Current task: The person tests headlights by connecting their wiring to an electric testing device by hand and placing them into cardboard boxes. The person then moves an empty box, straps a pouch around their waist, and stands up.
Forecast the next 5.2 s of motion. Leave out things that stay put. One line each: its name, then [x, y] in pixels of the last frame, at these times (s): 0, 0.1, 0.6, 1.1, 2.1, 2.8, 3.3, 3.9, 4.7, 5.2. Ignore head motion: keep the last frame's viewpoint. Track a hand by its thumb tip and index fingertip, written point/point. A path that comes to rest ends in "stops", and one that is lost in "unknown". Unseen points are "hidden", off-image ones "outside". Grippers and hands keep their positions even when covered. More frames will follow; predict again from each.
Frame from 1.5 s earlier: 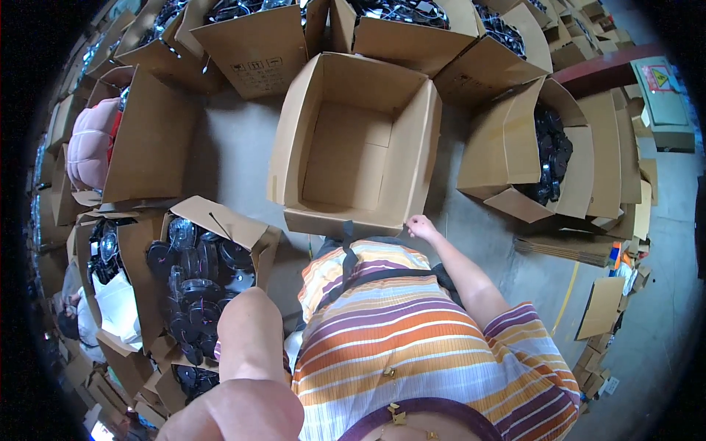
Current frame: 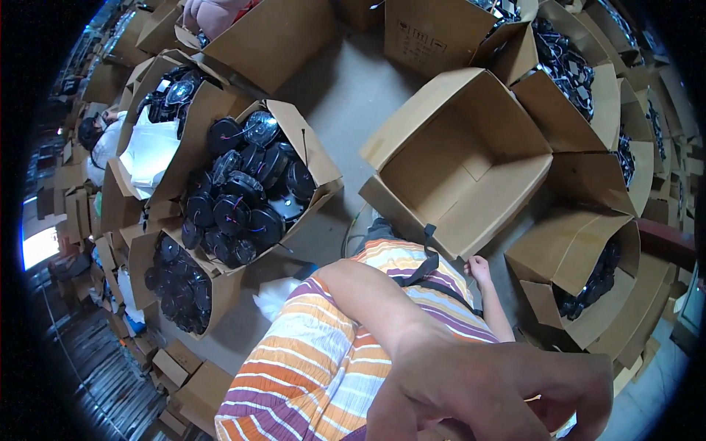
left hand: outside outside outside [530, 330]/[518, 357] [350, 267]/[350, 270] [345, 266]/[347, 270] [321, 233]/[325, 238] [341, 210]/[339, 217] [368, 201]/[365, 204] [366, 205]/[360, 206]
right hand: [470, 257]/[467, 262] [470, 256]/[467, 261] [470, 256]/[465, 259] [467, 252]/[463, 257] [449, 230]/[448, 233] [449, 233]/[449, 237] [415, 223]/[416, 228] [455, 233]/[453, 234] [466, 272]/[460, 279] [470, 269]/[465, 276]

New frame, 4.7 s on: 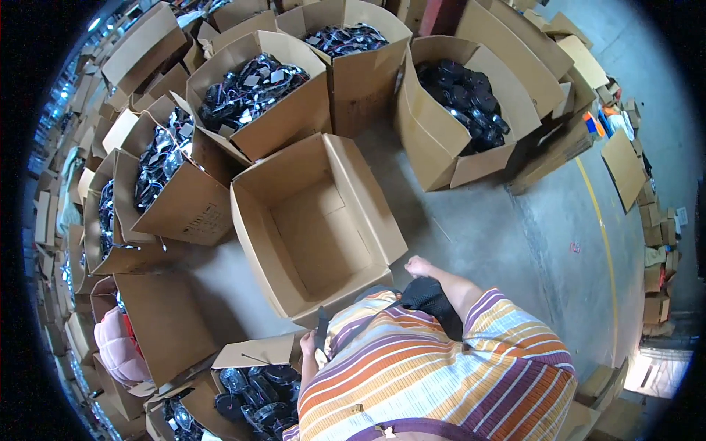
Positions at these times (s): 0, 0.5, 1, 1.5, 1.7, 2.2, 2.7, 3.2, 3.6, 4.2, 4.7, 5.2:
left hand: [313, 331]/[317, 333] [320, 330]/[322, 333] [321, 332]/[324, 335] [323, 334]/[326, 336] [324, 333]/[328, 336] [323, 333]/[328, 337] [326, 331]/[331, 334] [328, 331]/[333, 333] [329, 331]/[332, 333] [326, 331]/[329, 333] [333, 343]/[338, 342] [322, 355]/[335, 355]
right hand: [406, 265]/[412, 273] [404, 261]/[410, 267] [405, 260]/[412, 265] [405, 260]/[410, 263] [406, 258]/[410, 261] [407, 259]/[411, 263] [407, 256]/[411, 260] [408, 255]/[412, 258] [411, 254]/[414, 258] [405, 253]/[410, 256] [366, 291]/[369, 292] [364, 301]/[369, 306]

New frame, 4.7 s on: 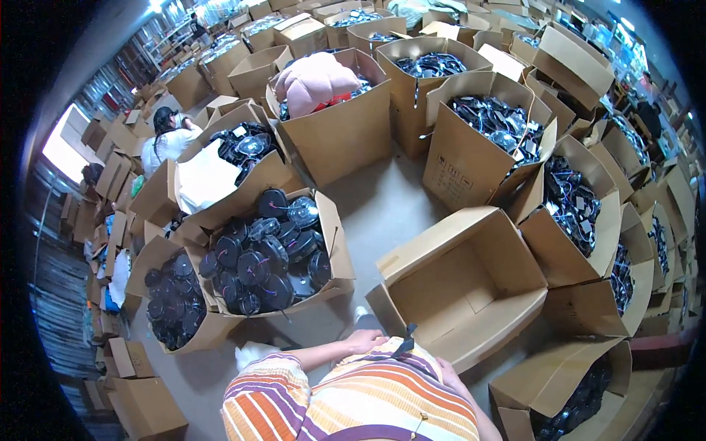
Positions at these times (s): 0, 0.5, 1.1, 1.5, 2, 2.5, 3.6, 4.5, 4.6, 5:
left hand: [387, 340]/[382, 341] [382, 335]/[375, 343] [377, 311]/[373, 317] [356, 324]/[352, 329] [328, 331]/[330, 331] [304, 314]/[308, 317] [319, 329]/[316, 332] [329, 328]/[328, 332] stops
right hand: [433, 361]/[428, 362] [430, 365]/[423, 369] [440, 344]/[440, 348] [436, 343]/[438, 348] [404, 337]/[408, 341] [398, 302]/[400, 308] [410, 313]/[409, 319] [419, 320]/[419, 324] stops

